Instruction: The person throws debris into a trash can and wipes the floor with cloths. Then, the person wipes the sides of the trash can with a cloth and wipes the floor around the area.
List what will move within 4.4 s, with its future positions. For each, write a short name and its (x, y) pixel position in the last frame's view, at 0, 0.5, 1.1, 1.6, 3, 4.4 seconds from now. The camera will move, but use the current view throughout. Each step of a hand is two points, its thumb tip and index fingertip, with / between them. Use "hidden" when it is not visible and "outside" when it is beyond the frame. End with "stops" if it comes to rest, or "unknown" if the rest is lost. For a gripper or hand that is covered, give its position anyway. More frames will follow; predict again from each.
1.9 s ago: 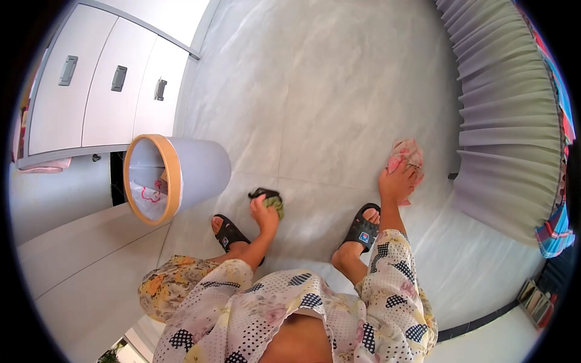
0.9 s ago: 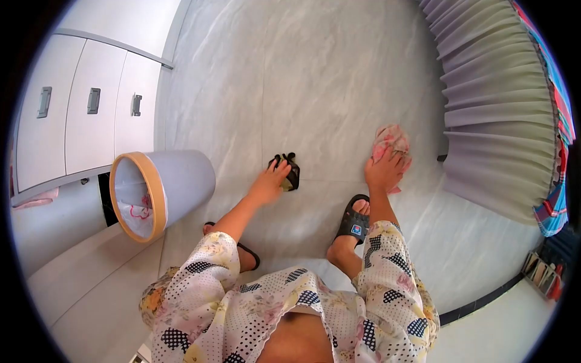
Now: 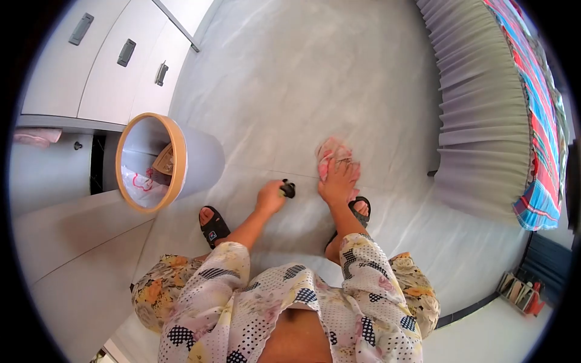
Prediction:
pink cloth: (337, 162) (284, 187) (260, 202) (208, 185) (230, 189) (382, 208)
green cloth with black trim: (286, 189) (267, 196) (248, 213) (166, 218) (113, 251) (265, 189)
left hand: (279, 193)/(279, 185) (268, 201)/(261, 191) (244, 204)/(245, 201) (155, 219)/(155, 182) (103, 247)/(85, 232) (279, 199)/(265, 184)
right hand: (324, 181)/(336, 159) (279, 206)/(278, 187) (261, 212)/(257, 202) (244, 215)/(218, 173) (256, 181)/(247, 142) (386, 216)/(390, 209)

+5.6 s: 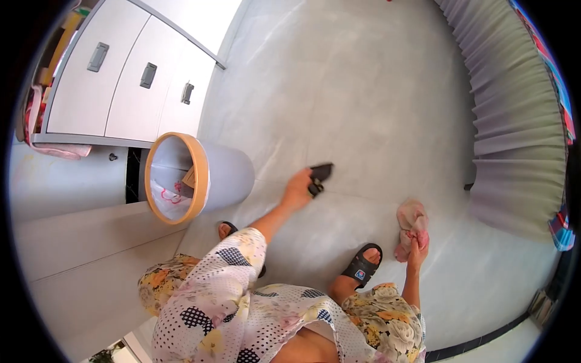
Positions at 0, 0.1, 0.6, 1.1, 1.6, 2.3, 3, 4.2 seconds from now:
pink cloth: (411, 227) (412, 227) (411, 228) (409, 226) (401, 238) stops
green cloth with black trim: (318, 178) (334, 198) (317, 228) (177, 195) (135, 199) (110, 217) (92, 227) (72, 278)
left hand: (309, 188)/(309, 173) (320, 204)/(325, 192) (307, 230)/(311, 228) (178, 209)/(170, 186) (111, 181)/(110, 175) (76, 202)/(93, 189) (62, 219)/(66, 210) (75, 256)/(62, 232)
right hand: (415, 238)/(420, 231) (415, 238)/(421, 230) (414, 237)/(421, 229) (410, 229)/(416, 221) (423, 244)/(428, 236) (137, 204)/(131, 175) (82, 208)/(93, 198) unknown

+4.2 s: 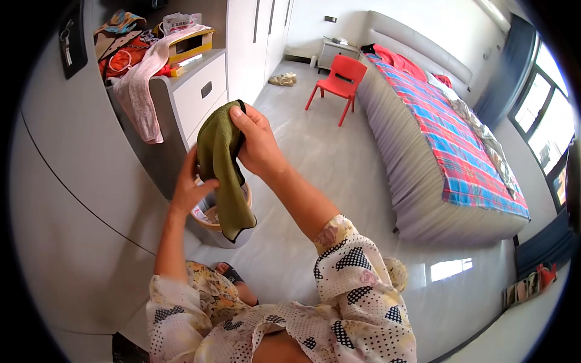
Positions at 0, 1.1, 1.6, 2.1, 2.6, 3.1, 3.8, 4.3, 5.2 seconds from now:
green cloth with black trim: (224, 165) (340, 230) (350, 230) (270, 224) (269, 263) (295, 192) (276, 271) (307, 221) (254, 194)
left hand: (209, 166)/(204, 147) (269, 256)/(277, 238) (260, 257)/(270, 239) (262, 256)/(272, 241) (250, 258)/(266, 241) (230, 249)/(245, 234) (228, 258)/(245, 241) (232, 250)/(247, 236) (230, 216)/(240, 206)
right hand: (237, 108)/(225, 115) (350, 220)/(346, 220) (338, 225)/(348, 224) (261, 236)/(258, 229) (275, 267)/(273, 262) (287, 198)/(288, 192) (275, 284)/(269, 280) (310, 223)/(310, 218) (253, 207)/(245, 204)

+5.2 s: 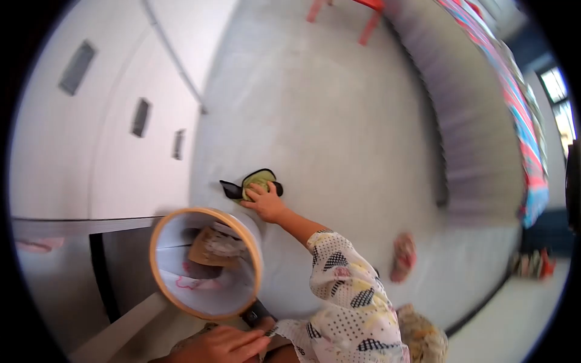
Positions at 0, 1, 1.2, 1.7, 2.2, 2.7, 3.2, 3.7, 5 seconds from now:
pink cloth: (403, 257) (403, 257) (403, 257) (403, 254) (317, 251) (288, 301) (341, 295) (403, 320) (352, 280)
green cloth with black trim: (255, 185) (304, 291) (283, 339) stops
left hand: (254, 356)/(266, 340) outside outside outside outside outside outside outside outside
right hand: (258, 206)/(244, 203) (309, 314)/(307, 304) (331, 295)/(334, 284) (400, 258)/(414, 249) (309, 263)/(312, 248) (285, 317)/(285, 308) (346, 311)/(346, 304) (407, 322)/(411, 322) (345, 291)/(350, 281)

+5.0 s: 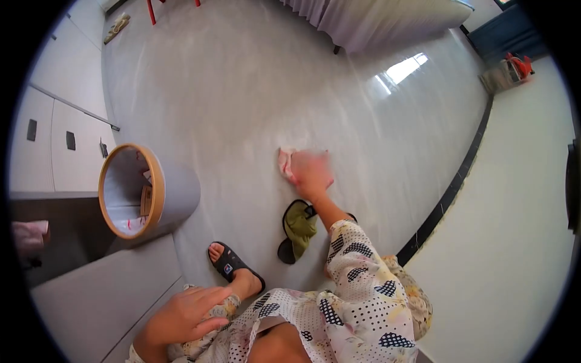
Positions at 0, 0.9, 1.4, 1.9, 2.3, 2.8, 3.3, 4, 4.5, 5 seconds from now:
pink cloth: (304, 166) (276, 249) (321, 212) (359, 196) (236, 189) (234, 253) (241, 269) (244, 276) (241, 274) (217, 269)
left hand: (227, 326)/(227, 294) (232, 346)/(232, 329) outside (194, 344)/(187, 328) (166, 326)/(151, 312) (150, 321)/(136, 313) (143, 325)/(131, 323) (144, 332)/(136, 334) (145, 331)/(134, 332) (148, 326)/(137, 326)
right hand: (296, 177)/(294, 165) (278, 237)/(275, 232) (318, 183)/(319, 172) (357, 186)/(364, 181) (241, 188)/(236, 178) (238, 252)/(230, 245) (249, 261)/(238, 253) (255, 260)/(247, 254) (258, 259)/(249, 250) (232, 233)/(229, 230)

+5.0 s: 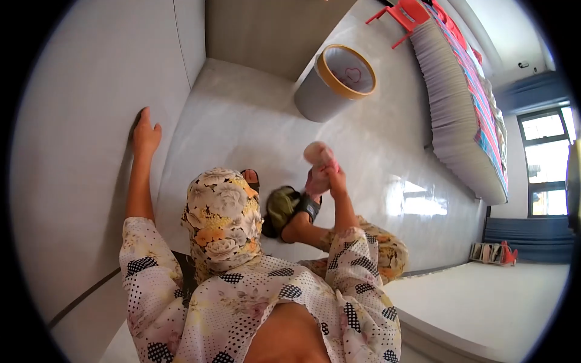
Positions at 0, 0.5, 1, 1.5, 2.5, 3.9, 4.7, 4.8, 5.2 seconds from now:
pink cloth: (320, 168) (352, 170) (336, 164) (276, 88) (231, 122) (336, 175) (329, 179) stops
small bit of debris: hidden hidden hidden hidden hidden hidden (257, 191) (256, 187) (270, 172)
left hand: (155, 123)/(146, 107) (150, 130)/(143, 115) (148, 139)/(146, 124) (151, 162)/(150, 150) (156, 166)/(155, 158) (224, 188)/(226, 191) (217, 202)/(217, 199) stops
right hand: (327, 168)/(324, 165) (356, 169)/(359, 163) (329, 165)/(336, 161) (274, 93)/(276, 88) (235, 134)/(232, 125) (342, 177)/(345, 171) (258, 194)/(258, 193) (256, 186)/(258, 186) (271, 158)/(273, 168)

